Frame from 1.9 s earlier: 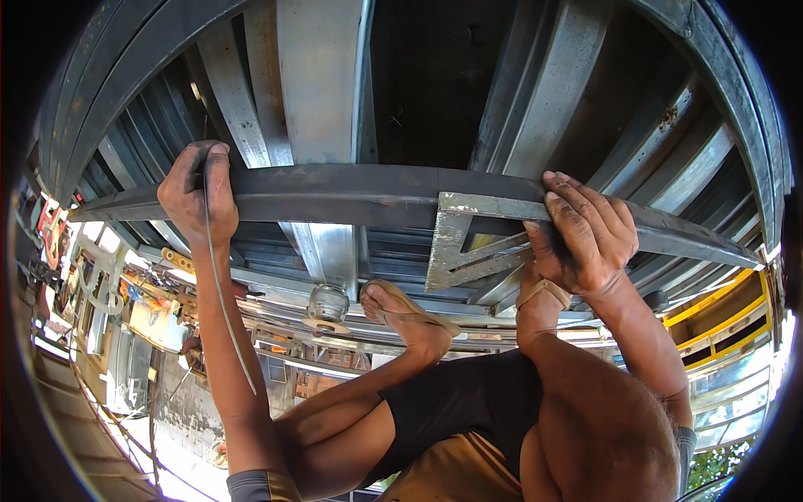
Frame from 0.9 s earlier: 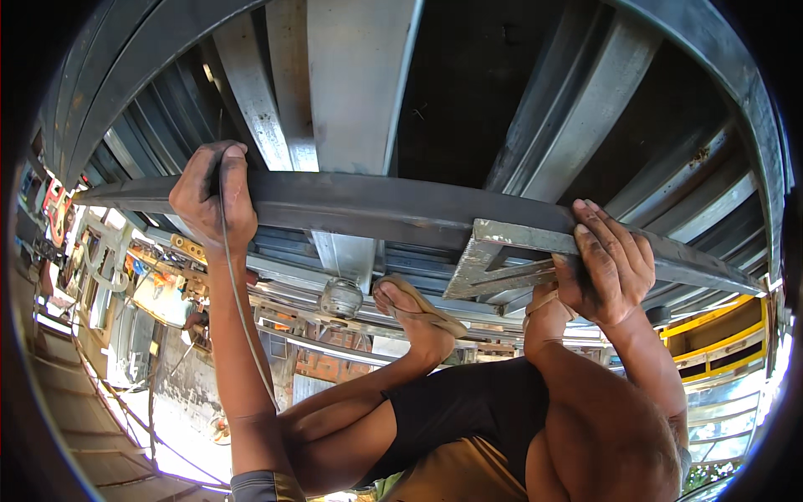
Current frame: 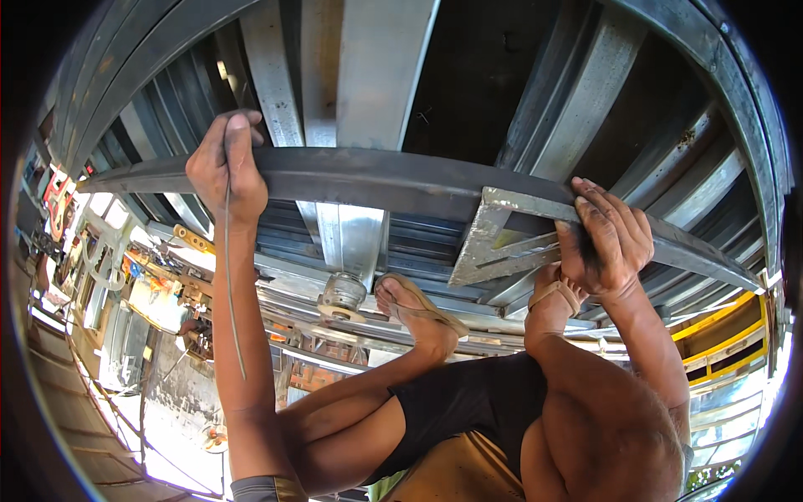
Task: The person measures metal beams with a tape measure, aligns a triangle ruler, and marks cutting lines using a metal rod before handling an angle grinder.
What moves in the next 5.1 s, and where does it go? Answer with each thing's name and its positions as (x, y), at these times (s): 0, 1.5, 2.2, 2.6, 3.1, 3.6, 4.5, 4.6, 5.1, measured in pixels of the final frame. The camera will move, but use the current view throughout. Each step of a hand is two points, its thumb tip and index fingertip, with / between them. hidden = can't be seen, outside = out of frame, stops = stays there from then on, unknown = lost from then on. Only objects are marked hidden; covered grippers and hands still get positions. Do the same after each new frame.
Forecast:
metal triangle ruler: (508, 235) (502, 245) (500, 242) (496, 249) (501, 241) stops
thin metal rod: (227, 238) (382, 309) (402, 313) (385, 329) (387, 295) (400, 302) (406, 298) (412, 305) (386, 294)
left hand: (236, 116)/(251, 117) (441, 232)/(462, 218) (451, 237)/(465, 233) (441, 274)/(452, 265) (446, 226)/(463, 218) (447, 246)/(462, 245) (455, 230)/(471, 230) (450, 241)/(467, 240) (447, 227)/(467, 223)
right hand: (565, 216)/(580, 199) (563, 184)/(584, 185) (558, 179)/(578, 175) (558, 180)/(580, 179) (560, 177)/(585, 179) (559, 179)/(583, 177) stops

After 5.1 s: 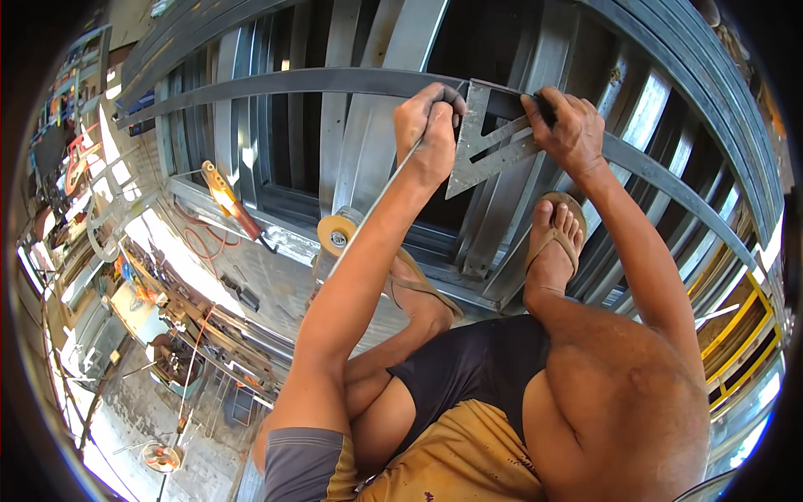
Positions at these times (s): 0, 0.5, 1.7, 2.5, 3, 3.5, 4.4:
metal triangle ruler: (489, 136) (488, 137) (557, 174) (536, 59) (666, 30) (674, 36) (674, 36)
thin metal rod: (390, 182) (412, 204) (257, 285) (320, 271) (327, 271) (326, 270) (327, 276)
long dark square metal tube: (437, 85) (437, 85) (437, 85) (437, 85) (437, 85) (466, 91) (441, 110)
left hand: (445, 105)/(459, 115) (449, 132)/(463, 141) (290, 218)/(319, 218) (348, 216)/(375, 218) (350, 221)/(373, 221) (357, 217)/(380, 220) (361, 219)/(385, 222)
right hand: (525, 99)/(543, 100) (522, 100)/(539, 99) (606, 145)/(613, 141) (594, 42)/(597, 49) (682, 59)/(684, 59) (530, 119)/(543, 86) (522, 148)/(535, 125)

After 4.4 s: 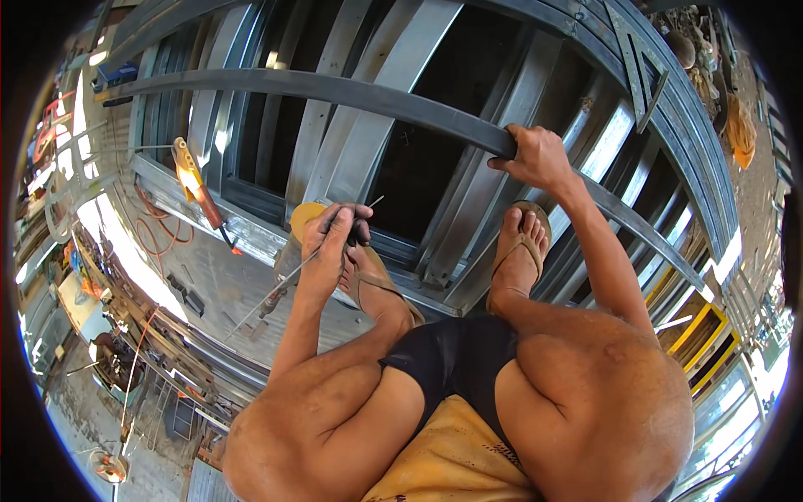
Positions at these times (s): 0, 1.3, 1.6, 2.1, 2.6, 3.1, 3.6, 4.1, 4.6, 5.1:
thin metal rod: (302, 265) (325, 243) (297, 249) (268, 200) (293, 150) (264, 168) (233, 191) (245, 167) (348, 59) (107, 117)
white measuring tape strip: (673, 324) (673, 324) (673, 324) (673, 324) (602, 342) (656, 346) (708, 288) (689, 194) (616, 158) (639, 151)
long dark square metal tube: (433, 115) (426, 107) (448, 127) stops
left hand: (345, 208)/(366, 215) (367, 187)/(385, 193) (332, 182)/(351, 182) (267, 186)/(284, 179) (329, 127)/(345, 133) (320, 138)/(337, 142) (232, 141)/(279, 122) (277, 81)/(347, 60) (288, 14)/outside unknown
right hand: (497, 161)/(511, 142) (512, 159)/(519, 114) (570, 133)/(578, 109) (600, 266)/(607, 262) (549, 353)/(542, 366) (575, 349)/(575, 354) (653, 253)/(661, 249) (695, 214)/(691, 171) (503, 478)/(442, 497) outside

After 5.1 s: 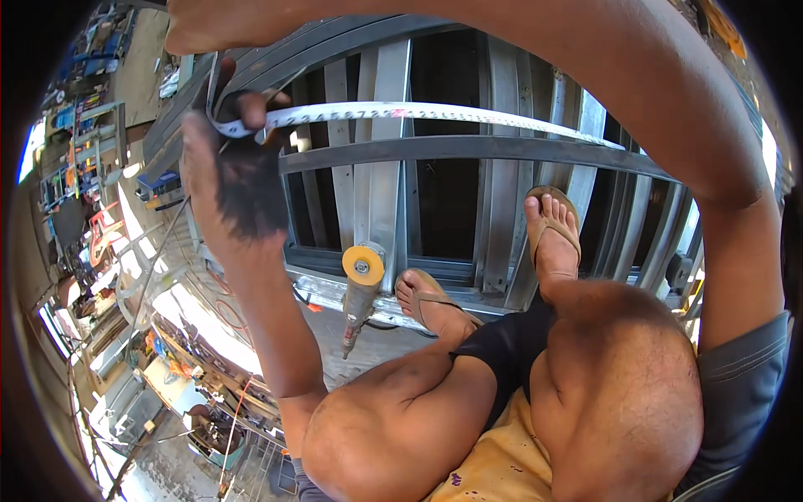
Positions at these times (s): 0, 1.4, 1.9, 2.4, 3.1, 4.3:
metal triangle ruler: (593, 18) (593, 18) (597, 39) (585, 9) (611, 45) (490, 171)
thin metal rod: (182, 213) hidden hidden hidden (302, 214) (321, 189)
white measuring tape strip: (439, 112) hidden hidden hidden (268, 167) (310, 146)
right hand: (346, 425)/(224, 412) (405, 222)/(389, 180) (602, 33)/(620, 37) (614, 28)/(625, 27) (642, 52)/(643, 42) (503, 131)/(511, 122)

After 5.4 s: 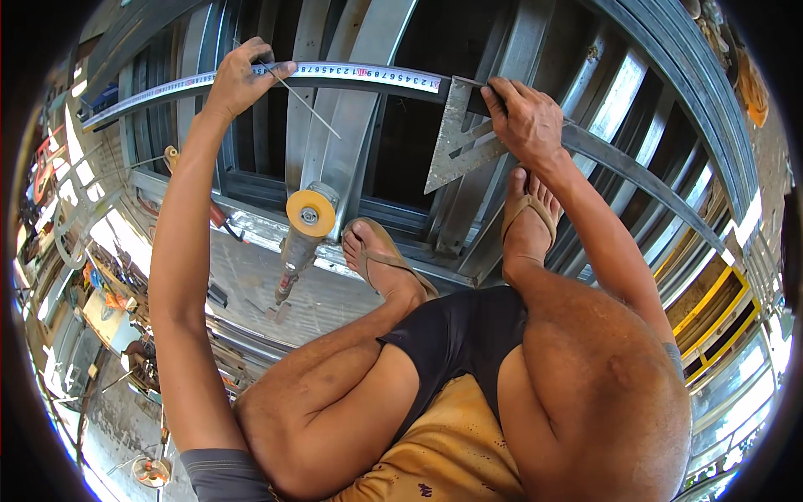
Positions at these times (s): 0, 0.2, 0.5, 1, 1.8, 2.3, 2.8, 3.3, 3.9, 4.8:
thin metal rod: (286, 85) (299, 81) (303, 86) (347, 79) (362, 82) (355, 88) (348, 85) stops
white measuring tape strip: (266, 70) (274, 65) (275, 69) (284, 69) (269, 67) (261, 77) (263, 75) (264, 68) stops
left hand: (295, 69)/(268, 66) (301, 69)/(273, 65) (308, 71)/(281, 64) (328, 76)/(312, 63) (356, 89)/(347, 65) (342, 90)/(336, 72) (337, 87)/(335, 68) (339, 82)/(340, 51) (344, 84)/(345, 52) (341, 85)/(334, 68)
right hand: (486, 91)/(493, 86) (481, 93)/(494, 85) (458, 100)/(485, 84) (461, 98)/(485, 79) (455, 95)/(482, 84) (512, 102)/(519, 87) (511, 101)/(513, 91) (513, 103)/(515, 94) unknown

